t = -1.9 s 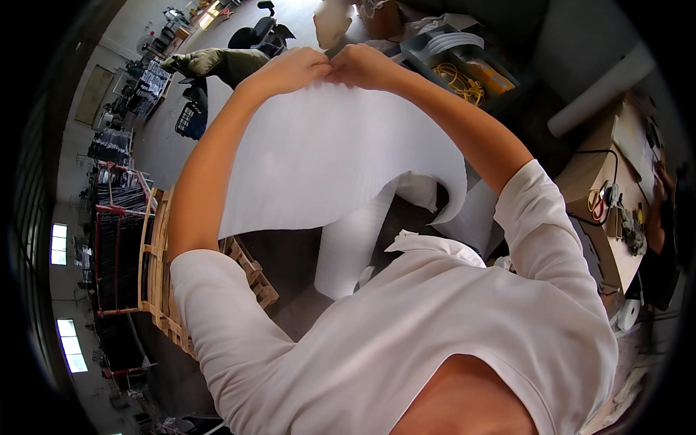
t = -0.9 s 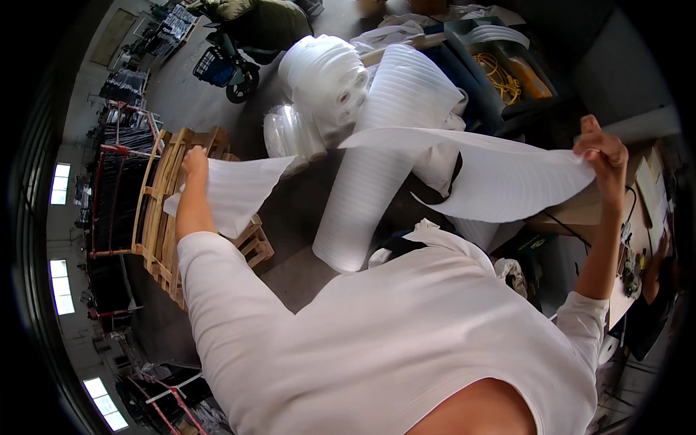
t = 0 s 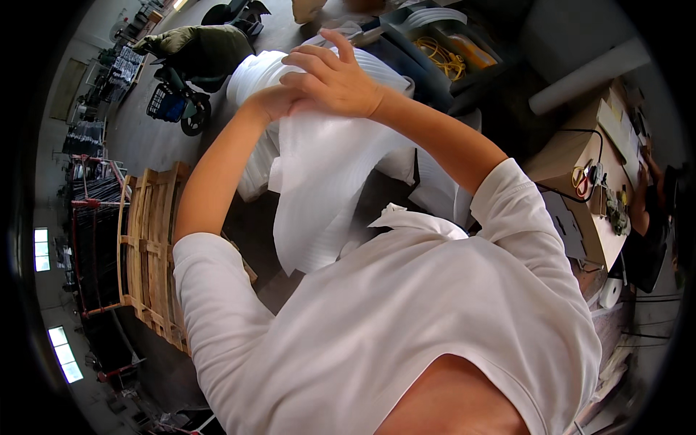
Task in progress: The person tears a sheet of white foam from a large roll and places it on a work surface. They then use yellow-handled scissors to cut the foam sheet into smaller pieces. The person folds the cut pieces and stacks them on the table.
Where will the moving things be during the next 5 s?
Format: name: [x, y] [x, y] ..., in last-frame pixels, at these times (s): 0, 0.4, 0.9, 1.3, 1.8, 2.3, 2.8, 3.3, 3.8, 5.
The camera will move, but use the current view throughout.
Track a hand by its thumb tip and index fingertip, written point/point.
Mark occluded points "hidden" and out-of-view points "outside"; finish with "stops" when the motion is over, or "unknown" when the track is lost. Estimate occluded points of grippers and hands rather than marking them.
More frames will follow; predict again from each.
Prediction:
white foam sheet: [326, 163] [350, 165] [328, 151] [319, 150] [318, 149] [463, 125] [353, 139] [313, 144] [302, 137] [333, 146]
left hand: [318, 91]/[330, 83] [336, 99]/[347, 91] [298, 90]/[315, 87] [318, 71]/[307, 75] [215, 104]/[213, 107] [218, 99]/[218, 90] [297, 41]/[303, 37] [279, 40]/[283, 37] [282, 45]/[279, 52] [298, 68]/[304, 53]
right hand: [293, 103]/[286, 80] [319, 61]/[323, 43] [344, 89]/[349, 88] [319, 83]/[324, 76] [453, 79]/[444, 84] [426, 18]/[418, 16] [256, 51]/[256, 16] [302, 41]/[298, 16] [291, 43]/[294, 37] [273, 104]/[259, 82]

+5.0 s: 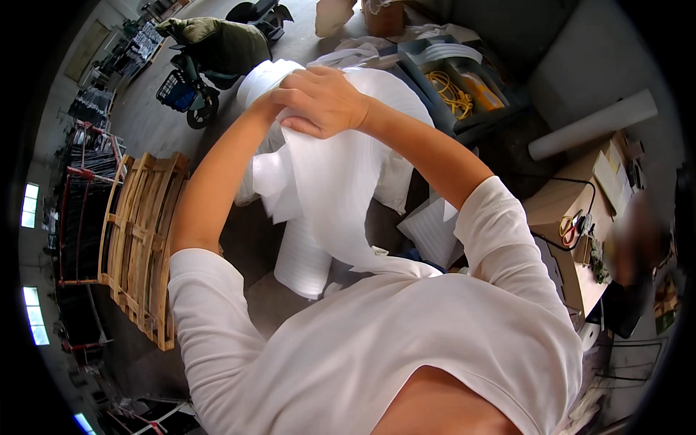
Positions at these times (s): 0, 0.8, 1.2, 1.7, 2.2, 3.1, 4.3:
white foam sheet: [335, 174] [318, 173] [369, 176] [455, 134] [379, 171] [340, 145] [451, 147]
left hand: [314, 90]/[322, 76] [321, 85]/[313, 83] [327, 80]/[333, 87] [186, 159]/[184, 161] [321, 91]/[329, 89] [332, 87]/[333, 79] [258, 99]/[262, 99]
right hand: [287, 126]/[276, 102] [332, 86]/[335, 78] [340, 84]/[342, 76] [582, 83]/[572, 79] [326, 109]/[308, 92] [344, 80]/[343, 76] [448, 72]/[434, 57]

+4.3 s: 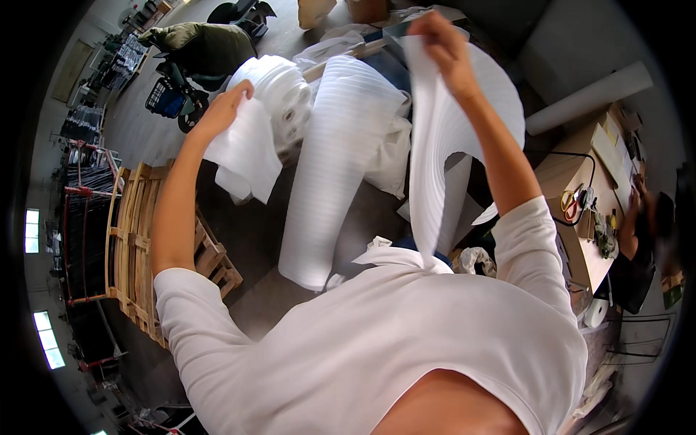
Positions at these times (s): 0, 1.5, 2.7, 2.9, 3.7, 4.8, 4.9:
white foam sheet: [440, 125] [337, 127] [374, 164] [366, 171] [346, 125] [384, 135] [380, 147]
left hand: [241, 95]/[245, 95] [332, 54]/[330, 66] [309, 72]/[318, 63] [310, 105]/[327, 84] [337, 59]/[341, 62] [291, 82]/[300, 90] [307, 79]/[314, 86]
right hand: [429, 48]/[413, 33] [342, 59]/[345, 57] [298, 95]/[293, 81] [297, 108]/[281, 81] [342, 51]/[343, 49] [327, 83]/[318, 83] [298, 108]/[285, 107]

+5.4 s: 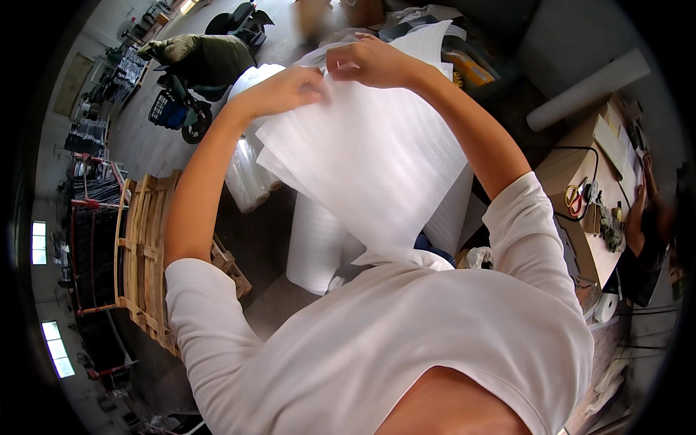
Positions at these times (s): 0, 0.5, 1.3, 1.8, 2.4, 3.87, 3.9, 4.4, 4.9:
white foam sheet: [364, 147] [353, 146] [424, 136] [386, 137] [339, 135] [422, 136] [425, 127] [335, 81] [293, 83]
left hand: [315, 98]/[319, 97] [333, 72]/[340, 82] [254, 100]/[261, 106] [310, 107]/[318, 87] [321, 79]/[318, 84] [350, 72]/[352, 60] [353, 62]/[353, 55] [318, 86]/[322, 83] [273, 88]/[282, 88]
right hand: [338, 79]/[334, 72] [344, 71]/[344, 71] [392, 50]/[400, 57] [288, 117]/[284, 87] [327, 76]/[329, 72] [339, 114]/[352, 51] [340, 109]/[364, 33] [338, 19]/[362, 9] [315, 57]/[315, 63]

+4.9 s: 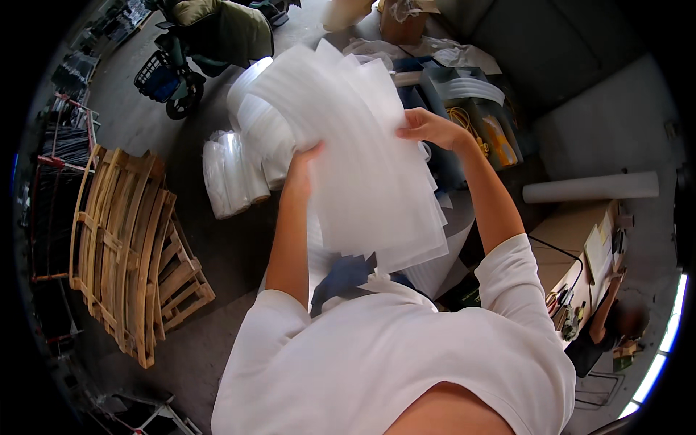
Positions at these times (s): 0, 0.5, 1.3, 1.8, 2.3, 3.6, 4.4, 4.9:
white foam sheet: [359, 158] [351, 164] [297, 153] [234, 82] [276, 99] [255, 82] stops
white ribbed foam sheet: [446, 261] [446, 261] [446, 261] [446, 261] [446, 261] [446, 244] [491, 300] [536, 301]
left hand: [320, 140]/[327, 137] [329, 150]/[318, 143] [273, 151]/[280, 151] [226, 73]/[223, 59] [287, 116]/[277, 95] [439, 246]/[444, 243] [453, 301]/[457, 306] [487, 255]/[491, 259]
right hand: [396, 130]/[388, 132] [362, 125]/[349, 119] [304, 140]/[304, 138] [322, 139]/[321, 139] [354, 163]/[350, 165] [433, 315]/[429, 313] [483, 275]/[473, 273] [525, 263]/[509, 252]

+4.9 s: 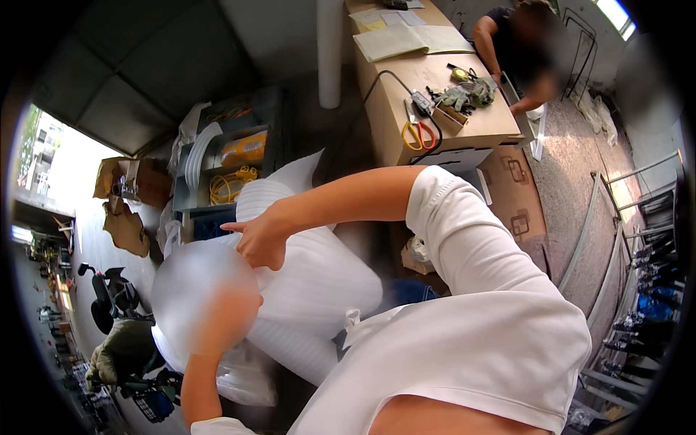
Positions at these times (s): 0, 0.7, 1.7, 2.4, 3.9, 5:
white ribbed foam sheet: [310, 261] [208, 278] [262, 216] [292, 236] [239, 273] [320, 248]
left hand: [243, 309]/[247, 307] [111, 277]/[107, 266] [153, 173]/[155, 173] [196, 173]/[208, 186] [165, 195]/[165, 191] [260, 200]/[264, 208]
right hand: [275, 254]/[260, 269] [259, 188]/[258, 193] [327, 192]/[323, 196] [228, 175]/[217, 174] [374, 213]/[371, 211] [276, 204]/[273, 202]

